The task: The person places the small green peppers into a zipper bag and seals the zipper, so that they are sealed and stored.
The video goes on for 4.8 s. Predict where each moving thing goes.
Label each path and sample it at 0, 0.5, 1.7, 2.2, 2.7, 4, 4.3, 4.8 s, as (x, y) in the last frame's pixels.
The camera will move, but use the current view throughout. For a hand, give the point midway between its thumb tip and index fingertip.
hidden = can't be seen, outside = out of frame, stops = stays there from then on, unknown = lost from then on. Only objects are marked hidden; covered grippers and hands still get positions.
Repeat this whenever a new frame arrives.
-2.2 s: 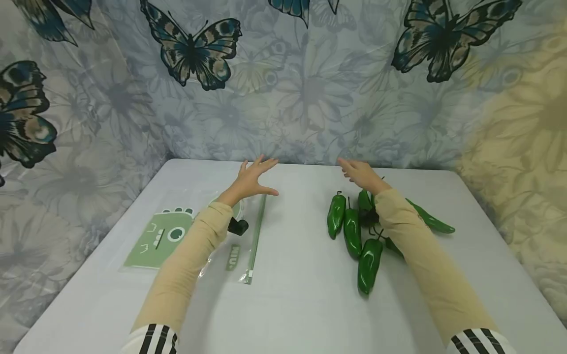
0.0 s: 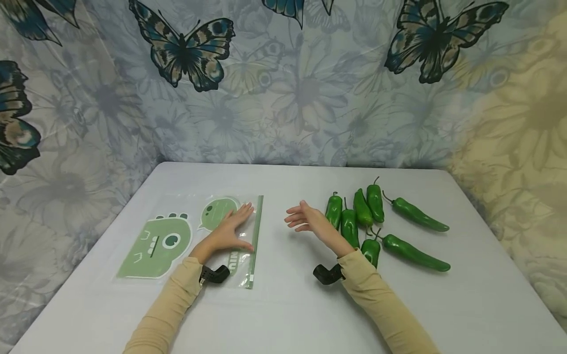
right hand: (301, 207) (301, 210) (274, 218) (273, 219) (267, 227) (259, 233) (256, 230) (256, 230)

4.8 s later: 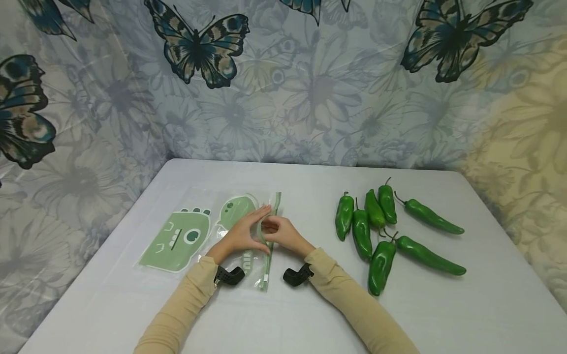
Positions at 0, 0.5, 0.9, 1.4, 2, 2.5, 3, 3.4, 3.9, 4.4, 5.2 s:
left hand: (278, 230) (276, 228) (273, 224) (270, 221) (268, 219) (266, 217) (260, 215) (261, 216) (261, 216) (262, 214) (249, 206)
right hand: (267, 229) (266, 229) (267, 232) (269, 225) (271, 218) (271, 224) (269, 227) (271, 231) (274, 229) (276, 224) (300, 199)

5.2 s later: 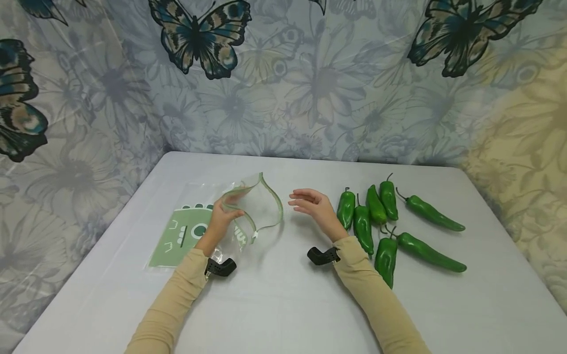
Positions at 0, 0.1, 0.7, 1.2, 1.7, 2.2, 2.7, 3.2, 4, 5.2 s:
small green pepper: (346, 209) (346, 209) (346, 209) (346, 209) (343, 213) (342, 212) (340, 213) (338, 213) (330, 213) (319, 210)
right hand: (302, 195) (310, 191) (350, 182) (359, 187) (355, 193) (354, 194) (347, 195) (344, 197) (335, 198) (326, 190)

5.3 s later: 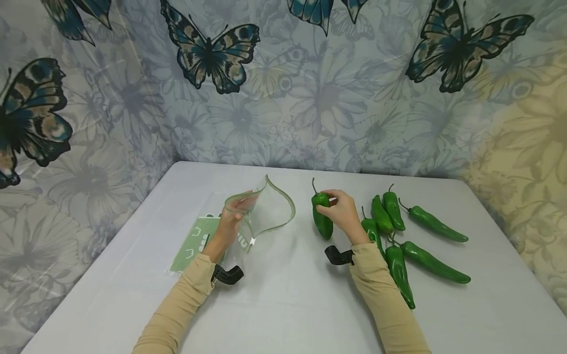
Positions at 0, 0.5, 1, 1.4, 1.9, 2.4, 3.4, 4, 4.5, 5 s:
small green pepper: (322, 214) (320, 212) (319, 213) (327, 208) (328, 197) (327, 192) (307, 200) (297, 206) (285, 211) (279, 216)
right hand: (328, 198) (328, 203) (328, 204) (339, 197) (344, 187) (348, 182) (330, 189) (321, 193) (309, 201) (302, 206)

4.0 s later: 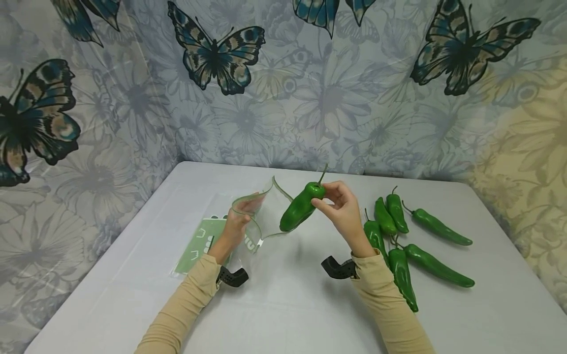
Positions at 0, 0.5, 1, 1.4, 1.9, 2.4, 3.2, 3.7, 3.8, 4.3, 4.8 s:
small green pepper: (300, 206) (289, 212) (283, 217) (279, 219) (273, 223) (272, 224) (268, 227) (269, 228) (269, 227) (266, 232) (264, 237)
right hand: (325, 195) (313, 202) (305, 207) (300, 211) (295, 217) (292, 218) (288, 220) (286, 222) (286, 222) (285, 227) (286, 228)

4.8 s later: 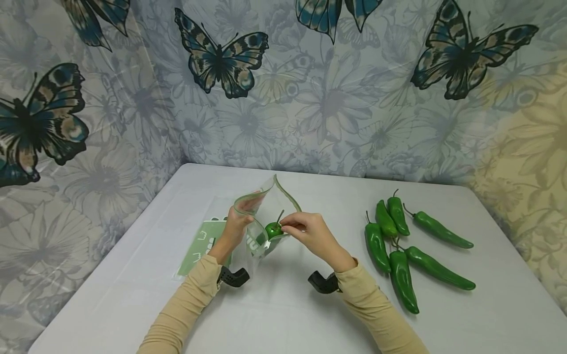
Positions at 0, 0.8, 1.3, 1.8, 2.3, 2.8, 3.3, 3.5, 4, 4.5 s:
right hand: (288, 228) (289, 223) (302, 212) (327, 199) (363, 190) (380, 193) (382, 208) (381, 207) (376, 211) (377, 220)

